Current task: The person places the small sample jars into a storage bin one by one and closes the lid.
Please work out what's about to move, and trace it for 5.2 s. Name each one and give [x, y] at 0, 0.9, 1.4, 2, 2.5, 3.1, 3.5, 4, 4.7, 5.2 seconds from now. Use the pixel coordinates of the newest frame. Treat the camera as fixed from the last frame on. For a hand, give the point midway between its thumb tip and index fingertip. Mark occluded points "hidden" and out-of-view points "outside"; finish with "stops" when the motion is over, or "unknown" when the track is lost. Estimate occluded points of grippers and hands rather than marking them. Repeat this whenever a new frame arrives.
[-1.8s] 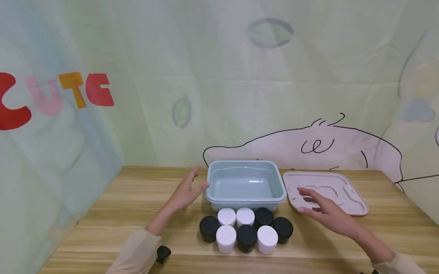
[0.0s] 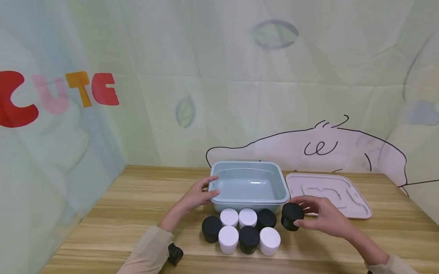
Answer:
small black jar: [292, 216] [278, 183] [270, 184] [267, 191] [268, 194] stops
right hand: [282, 211] [269, 179] [260, 180] [257, 189] [258, 195] [262, 188] [266, 196] [265, 218] [261, 234] [259, 237]

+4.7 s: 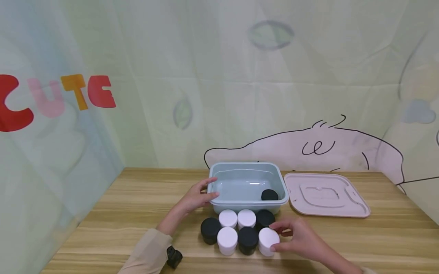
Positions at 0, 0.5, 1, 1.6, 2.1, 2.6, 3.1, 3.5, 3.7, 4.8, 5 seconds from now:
small white jar: [269, 241] [269, 242] [274, 235] [273, 203] [262, 181] [255, 183] [252, 190] [252, 193] stops
right hand: [260, 235] [258, 238] [264, 230] [266, 199] [255, 179] [246, 180] [243, 189] [243, 191] [243, 193] [260, 195] [263, 208]

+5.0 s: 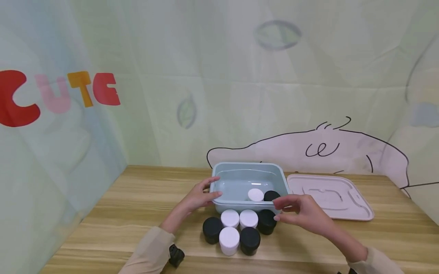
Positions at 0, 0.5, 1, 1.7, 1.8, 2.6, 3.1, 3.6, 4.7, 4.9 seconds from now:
small black jar: [267, 221] [267, 221] [267, 224] [269, 224] [270, 222] [263, 190] [245, 183] [239, 190] [240, 195] [240, 195]
right hand: [265, 208] [263, 217] [260, 221] [258, 219] [260, 218] [254, 184] [236, 179] [229, 187] [233, 190] [236, 186]

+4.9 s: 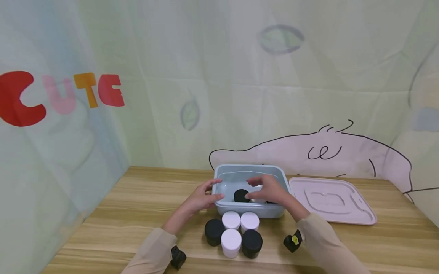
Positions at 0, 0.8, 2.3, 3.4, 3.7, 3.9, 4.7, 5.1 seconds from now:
small black jar: [252, 244] [252, 244] [251, 245] [255, 193] [247, 183] [241, 182] [226, 191] [225, 194]
right hand: [237, 187] [247, 208] [242, 240] [246, 189] [239, 180] [233, 178] [217, 188] [216, 191]

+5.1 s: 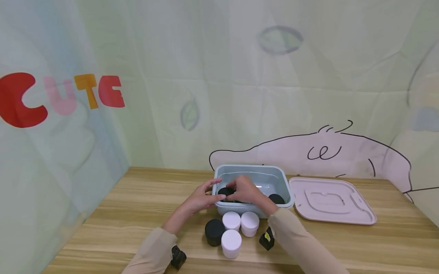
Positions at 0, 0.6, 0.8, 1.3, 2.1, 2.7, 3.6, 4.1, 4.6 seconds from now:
small white jar: [231, 244] [231, 244] [231, 244] [231, 244] [231, 244] [230, 245] [256, 205] [271, 184] [272, 181]
right hand: [217, 191] [219, 190] [222, 187] [230, 195] [226, 233] [220, 242] [248, 201] [263, 180] [263, 177]

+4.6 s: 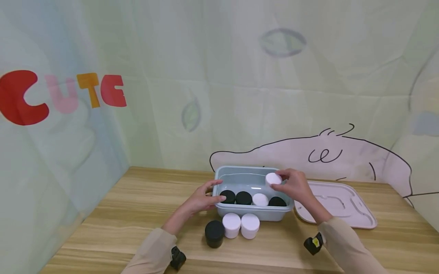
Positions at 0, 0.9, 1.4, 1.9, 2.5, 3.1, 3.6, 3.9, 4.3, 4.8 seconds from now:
right hand: [264, 179] [259, 191] [261, 186] [265, 186] [259, 205] [249, 226] [245, 224] [243, 224] stops

